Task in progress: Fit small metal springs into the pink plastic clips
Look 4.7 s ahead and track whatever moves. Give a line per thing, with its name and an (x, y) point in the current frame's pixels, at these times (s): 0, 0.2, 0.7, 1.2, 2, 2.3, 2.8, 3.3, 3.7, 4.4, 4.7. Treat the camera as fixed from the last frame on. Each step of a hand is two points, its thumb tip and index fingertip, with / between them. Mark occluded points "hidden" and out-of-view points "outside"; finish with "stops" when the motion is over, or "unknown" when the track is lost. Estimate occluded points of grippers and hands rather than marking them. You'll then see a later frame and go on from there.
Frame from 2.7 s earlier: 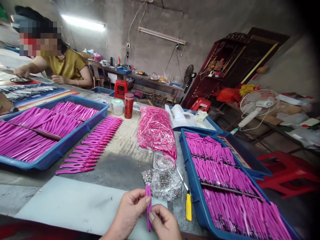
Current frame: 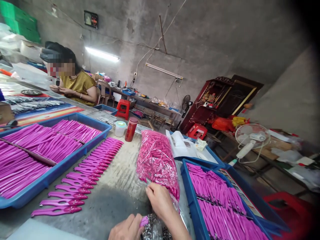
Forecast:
glossy dark pink clip tip piece: hidden hidden hidden (153, 211) outside outside outside outside outside outside outside
right hand: (149, 189)/(147, 198) (148, 182)/(145, 184) (147, 180)/(145, 180) (153, 212)/(148, 211) outside outside outside outside outside outside outside

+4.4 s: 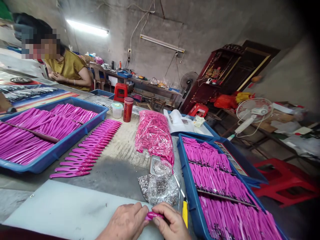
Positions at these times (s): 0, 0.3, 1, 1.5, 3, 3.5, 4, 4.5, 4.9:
glossy dark pink clip tip piece: (154, 216) (154, 219) (156, 221) (155, 220) (151, 208) stops
left hand: (146, 218)/(144, 222) (145, 220)/(144, 224) (148, 221)/(147, 223) (148, 222)/(147, 225) (145, 208)/(145, 210) (146, 208)/(145, 211) stops
right hand: (155, 218)/(150, 215) (152, 221)/(148, 220) (154, 224)/(150, 221) (155, 224)/(151, 221) (168, 191)/(163, 193) (165, 188)/(162, 193) (166, 187)/(161, 192) (168, 213)/(165, 222) (164, 217)/(161, 226)

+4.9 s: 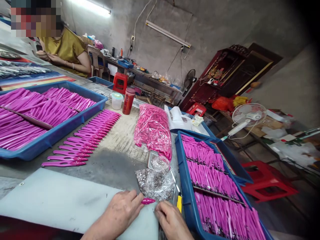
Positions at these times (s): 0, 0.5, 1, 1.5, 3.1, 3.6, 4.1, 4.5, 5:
right hand: (159, 210)/(155, 217) (161, 211)/(155, 215) (153, 203)/(152, 214) (154, 201)/(149, 210) (162, 182)/(156, 183) (163, 180)/(159, 184) (162, 180)/(162, 189) (161, 206)/(159, 215) (160, 213)/(156, 221)

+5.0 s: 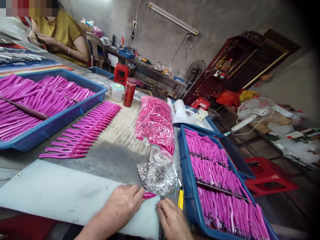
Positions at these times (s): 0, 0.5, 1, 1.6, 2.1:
right hand: (161, 206)/(157, 214) (161, 206)/(157, 214) (153, 199)/(150, 208) (152, 197)/(150, 208) (152, 196)/(150, 207)

